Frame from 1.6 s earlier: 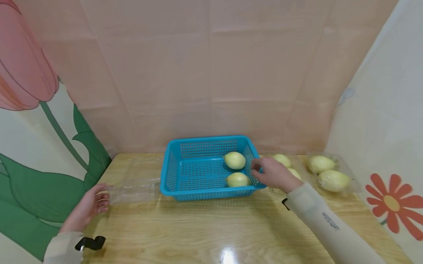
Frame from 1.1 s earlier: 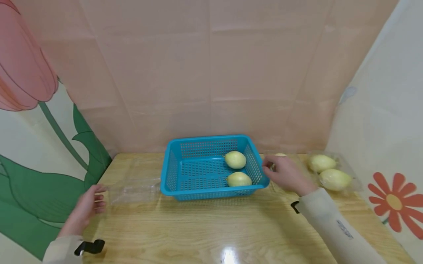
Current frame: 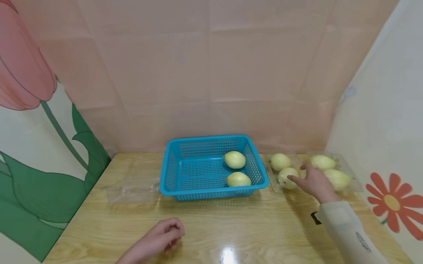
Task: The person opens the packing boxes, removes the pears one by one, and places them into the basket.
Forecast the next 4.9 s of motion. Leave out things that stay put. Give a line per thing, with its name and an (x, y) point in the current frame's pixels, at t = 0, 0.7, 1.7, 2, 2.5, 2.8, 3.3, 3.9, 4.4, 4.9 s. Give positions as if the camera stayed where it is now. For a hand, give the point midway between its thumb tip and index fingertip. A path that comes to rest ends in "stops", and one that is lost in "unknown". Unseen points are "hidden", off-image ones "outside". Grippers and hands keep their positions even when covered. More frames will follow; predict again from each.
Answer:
clear plastic clamshell box: (286, 172) (286, 171) (289, 186) (289, 185) (290, 186) (289, 193) (282, 211) (258, 224) (235, 227) (225, 226)
yellow pear: (288, 178) (289, 178) (289, 195) (289, 195) (289, 195) (288, 202) (277, 219) (246, 228) (222, 229) (212, 229)
yellow pear: (280, 162) (281, 162) (289, 176) (288, 176) (289, 176) (291, 183) (289, 202) (269, 219) (247, 223) (237, 221)
left hand: (190, 233) (195, 234) (196, 235) (196, 234) (197, 234) (197, 233) (198, 232) (201, 228) stops
right hand: (303, 173) (303, 170) (311, 184) (309, 173) (302, 170) (304, 178) (301, 198) (283, 215) (263, 221) (252, 222)

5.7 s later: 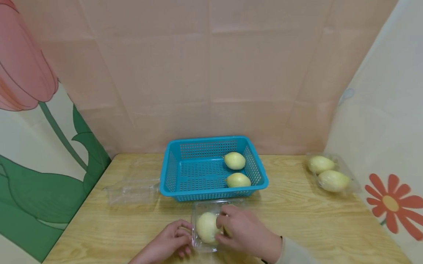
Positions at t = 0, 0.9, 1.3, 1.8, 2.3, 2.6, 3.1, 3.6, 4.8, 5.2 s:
left hand: (201, 235) (202, 247) (201, 246) (202, 247) (202, 246) (203, 244) (202, 248) (204, 250) (200, 252) (200, 253)
right hand: (225, 234) (205, 245) (206, 249) (203, 257) (203, 254) (202, 251) (198, 251) (201, 257) (208, 217) (205, 211)

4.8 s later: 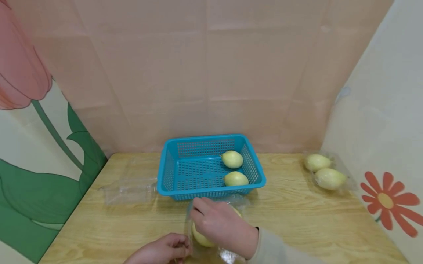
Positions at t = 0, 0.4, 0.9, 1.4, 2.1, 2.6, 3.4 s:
yellow pear: (204, 232) (204, 232) (204, 231) (204, 231) (204, 231) (202, 231) (219, 159)
right hand: (206, 217) (202, 211) (209, 232) (211, 233) (210, 236) (211, 234) (226, 161)

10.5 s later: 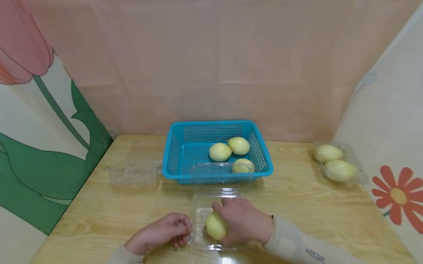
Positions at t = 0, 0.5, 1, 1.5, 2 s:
yellow pear: (217, 225) (216, 225) (218, 216) (227, 174) (234, 141)
right hand: (227, 230) (227, 229) (227, 219) (234, 176) (242, 143)

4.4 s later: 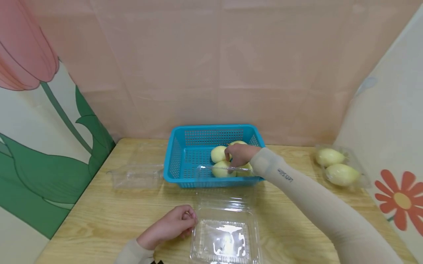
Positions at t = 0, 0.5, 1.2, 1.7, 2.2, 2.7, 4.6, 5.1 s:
clear plastic clamshell box: (225, 221) (226, 221) (227, 220) (229, 220) (232, 220) (236, 219) hidden (294, 174)
left hand: (204, 222) (204, 224) (205, 225) (207, 224) (211, 224) (213, 225) (213, 228) (214, 229)
right hand: (236, 166) (244, 156) (255, 173) (263, 176) (268, 182) (271, 204) unknown

